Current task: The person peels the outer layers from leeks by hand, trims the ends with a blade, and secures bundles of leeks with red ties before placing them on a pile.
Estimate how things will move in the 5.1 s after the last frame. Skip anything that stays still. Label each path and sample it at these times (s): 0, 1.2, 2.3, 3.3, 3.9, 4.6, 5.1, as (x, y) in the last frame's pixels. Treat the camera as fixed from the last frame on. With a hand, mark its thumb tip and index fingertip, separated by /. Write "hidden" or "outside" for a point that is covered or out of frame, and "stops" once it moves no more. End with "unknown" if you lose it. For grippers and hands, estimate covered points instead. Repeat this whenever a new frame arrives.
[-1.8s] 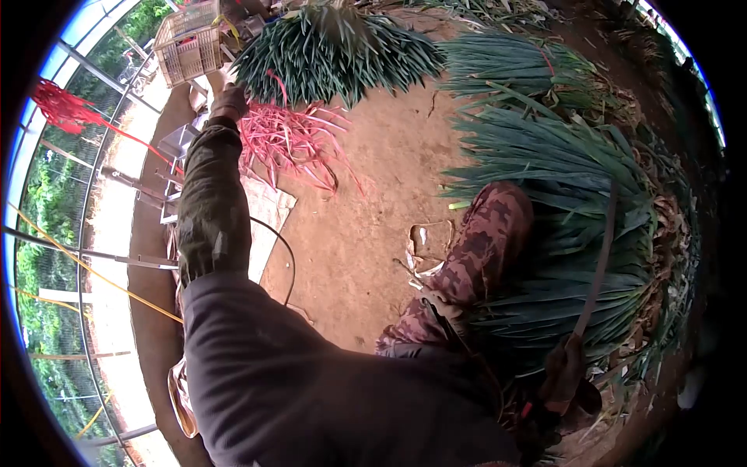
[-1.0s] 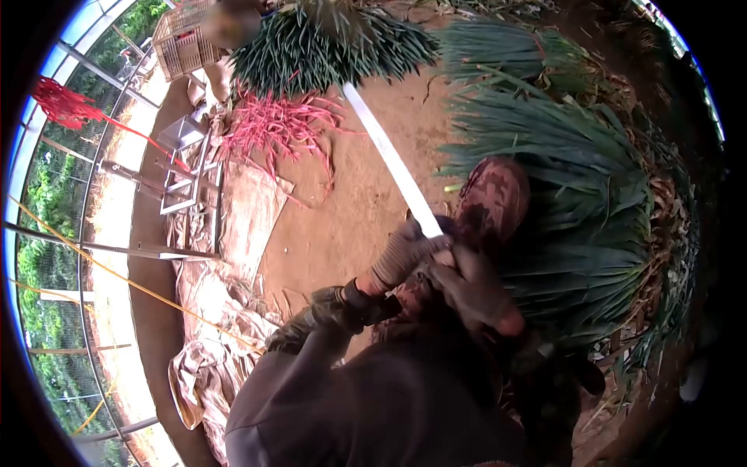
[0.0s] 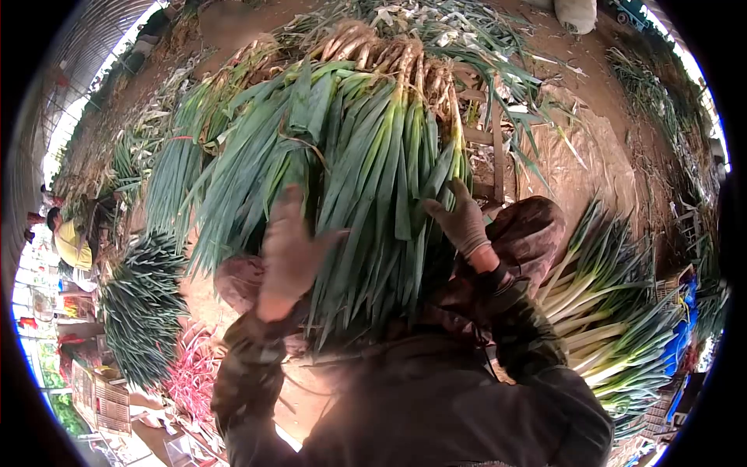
large bundle of unpeeled leeks: (376, 175) (325, 127) (336, 161) stops
handheld peeling tool with metal tip: hidden hidden hidden hidden (435, 279) (446, 226) (456, 248)
single leek: (458, 146) (458, 146) (458, 146) (458, 146) (458, 146) (458, 146) (432, 175)
left hand: (331, 231)/(288, 189) (261, 131)/(251, 114) (394, 267)/(395, 248) (304, 353)/(293, 344) (434, 245)/(436, 241) (434, 222)/(421, 206) (426, 224)/(423, 222)
right hand: (430, 199)/(459, 177) (356, 134)/(369, 129) (413, 306)/(414, 296) (409, 307)/(391, 279) (440, 315)/(435, 276) (450, 254)/(463, 225) (465, 283)/(472, 247)

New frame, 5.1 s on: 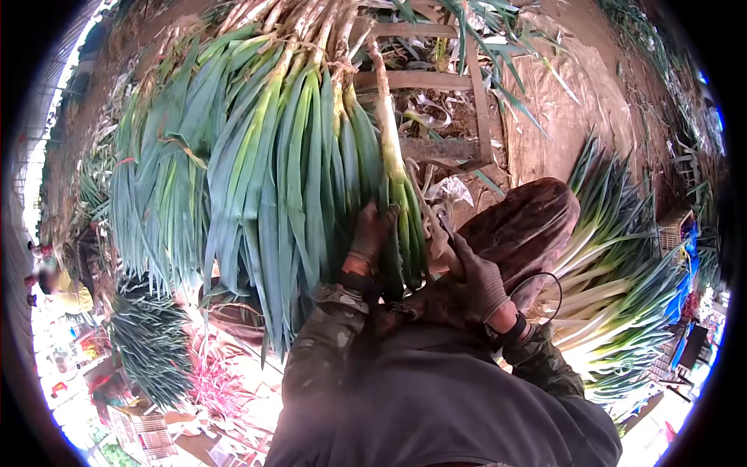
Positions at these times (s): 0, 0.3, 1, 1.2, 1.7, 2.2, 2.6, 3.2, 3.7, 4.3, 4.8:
handheld peeling tool with metal tip: (439, 236) (428, 230) (406, 136) (397, 112) (424, 117) (385, 168) (398, 171) (379, 197) (361, 117) (350, 65) (386, 147)
single leek: (393, 161) (385, 162) (376, 162) (377, 153) (426, 139) (489, 141) stops
single leek: hidden hidden hidden hidden hidden (311, 97) (329, 97) (333, 133) (331, 130) (315, 113) (380, 148)
left hand: (399, 207)/(396, 202) (389, 202)/(389, 197) (383, 198)/(388, 198) (386, 198)/(388, 198) (445, 220)/(440, 210) (317, 130)/(296, 113) (346, 133)/(317, 119) (355, 178)/(338, 165) (350, 181)/(342, 176) (352, 182)/(345, 169) (398, 207)/(384, 185)
right hand: (453, 277)/(457, 233) (447, 269)/(448, 229) (419, 164)/(424, 136) (409, 137)/(414, 112) (424, 151)/(432, 105) (401, 216)/(399, 155) (414, 214)/(418, 156) (404, 235)/(402, 181) (379, 152)/(375, 101) (361, 96)/(361, 53) (407, 182)/(407, 126)

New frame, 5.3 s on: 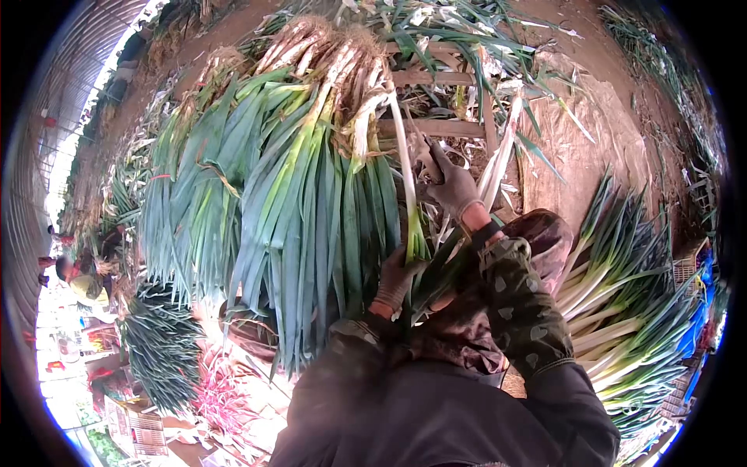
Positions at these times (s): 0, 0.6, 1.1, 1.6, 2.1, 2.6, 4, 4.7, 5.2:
handheld peeling tool with metal tip: (426, 158) (410, 150) (408, 200) (408, 204) (422, 208) (430, 260) (439, 263) (424, 172) (420, 155)
single leek: (412, 210) (409, 205) (411, 188) stops
single leek: hidden hidden hidden (341, 144) (355, 166) (397, 200) (419, 201) (411, 194) (410, 193)
thin leek: hidden hidden hidden hidden (374, 149) (394, 175) stops
left hand: (422, 261)/(419, 249) (412, 258)/(421, 254) (404, 250)/(403, 239) (353, 168)/(334, 151) (385, 210)/(381, 187) (384, 246)/(375, 225) (421, 224)/(413, 215) (420, 228)/(417, 216) (418, 229)/(420, 215)
right hand: (431, 186)/(438, 145) (423, 171)/(423, 131) (418, 232)/(426, 182) (417, 246)/(420, 197) (429, 252)/(436, 198) (439, 297)/(449, 246) (449, 292)/(458, 250) (435, 195)/(435, 155) (430, 181)/(433, 142)

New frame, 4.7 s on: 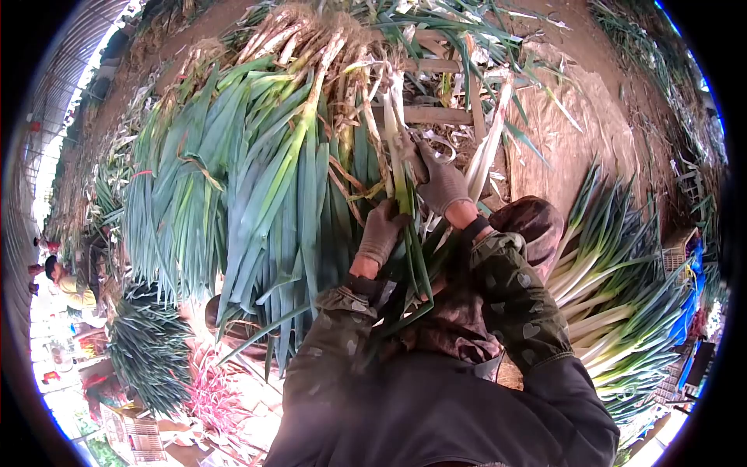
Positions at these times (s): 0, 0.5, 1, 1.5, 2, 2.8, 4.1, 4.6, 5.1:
handheld peeling tool with metal tip: (412, 159) (407, 142) (435, 200) (432, 269) (423, 239) (408, 185) (387, 203) (397, 251) (400, 239)
single leek: (399, 181) (395, 167) (419, 214) (419, 184) stops
thin leek: (382, 158) (382, 158) (382, 158) (390, 200) (391, 194) (390, 188) (413, 179) stops
single leek: hidden hidden (307, 118) (307, 118) (307, 118) (307, 118) (305, 119) (359, 168) (368, 169)
left hand: (409, 216)/(405, 205) (407, 218)/(408, 203) (423, 239)/(413, 231) (401, 227)/(388, 221) (402, 229)/(388, 219) (402, 230)/(390, 220) (314, 151)/(291, 137) (371, 210)/(355, 206) (378, 216)/(364, 212)
right hand: (423, 183)/(422, 141) (417, 168)/(420, 128) (442, 235)/(448, 186) (442, 311)/(449, 257) (438, 272)/(437, 220) (421, 211)/(419, 165) (402, 239)/(400, 188) (415, 293)/(417, 240) (415, 272)/(419, 228)

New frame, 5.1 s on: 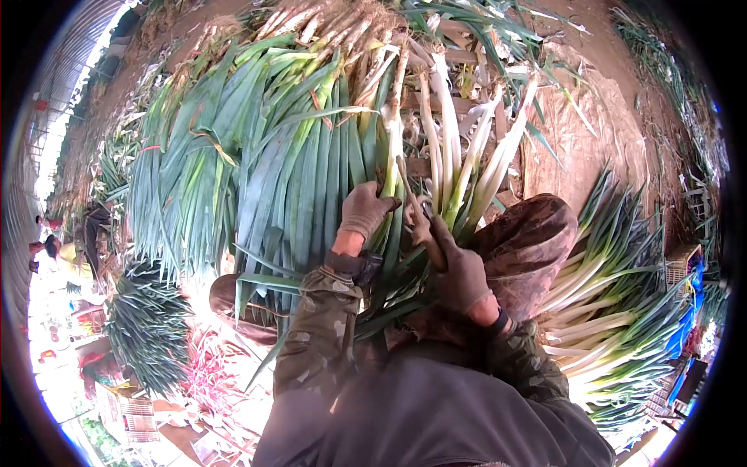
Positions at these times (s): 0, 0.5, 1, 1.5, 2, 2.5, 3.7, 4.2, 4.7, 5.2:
handheld peeling tool with metal tip: (420, 226) (416, 160) (414, 118) (434, 148) (416, 197) (457, 193) (463, 229) (444, 233) (437, 232) (439, 187)
single leek: (393, 152) (396, 162) (399, 156) (439, 196) (446, 181) (446, 181) (446, 181) hidden hidden hidden
single leek: hidden hidden hidden (368, 116) (368, 121) (405, 127) (409, 150) (408, 155) (408, 164) (413, 171)
left hand: (398, 202)/(383, 197) (395, 198)/(384, 192) (399, 199)/(394, 197) (442, 240)/(426, 238) (371, 158)/(369, 143) (410, 141)/(391, 131) (395, 186)/(392, 191) (391, 186)/(395, 190) stops
right hand: (433, 261)/(440, 216) (423, 194)/(432, 150) (422, 142)/(427, 104) (448, 181)/(453, 136) (426, 232)/(431, 183) (457, 226)/(470, 179) (461, 269)/(473, 220) (453, 273)/(462, 223) (452, 263)/(454, 216) (451, 217)/(452, 174)

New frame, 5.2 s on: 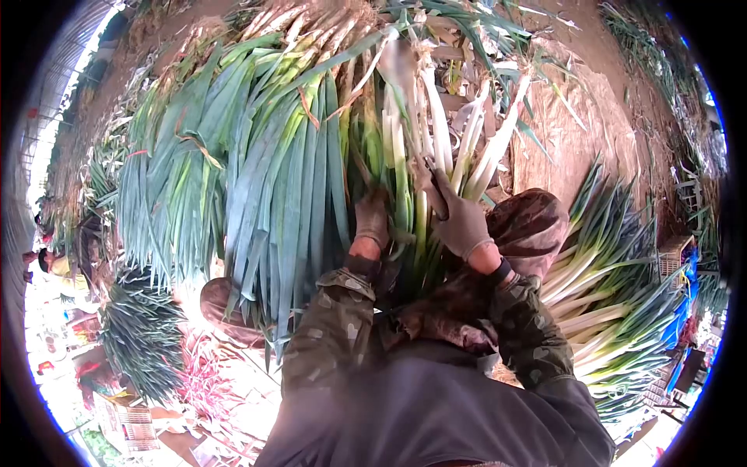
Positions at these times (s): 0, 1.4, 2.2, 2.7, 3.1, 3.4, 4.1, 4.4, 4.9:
handheld peeling tool with metal tip: (427, 184) (424, 119) (448, 152) (412, 191) (424, 185) (427, 208) (416, 146) (413, 151) (403, 124)
single leek: (400, 169) (405, 158) (440, 173) (434, 154) stops
single leek: hidden (371, 130) (371, 130) (366, 127) (395, 124) (392, 136) (388, 115) (387, 122) (394, 153)
left hand: (381, 187)/(387, 186) (419, 201)/(404, 191) (448, 228)/(436, 211) (373, 176)/(370, 168) (409, 159)/(397, 151) (410, 180)/(397, 169) (407, 147)/(391, 145) (408, 157)/(392, 148) (405, 197)/(388, 173)
right hand: (440, 215)/(440, 171) (424, 151)/(437, 110) (450, 185)/(463, 139) (421, 227)/(422, 177) (430, 228)/(438, 177) (440, 245)/(447, 197) (426, 174)/(430, 134) (422, 177)/(428, 135) (417, 153)/(415, 113)

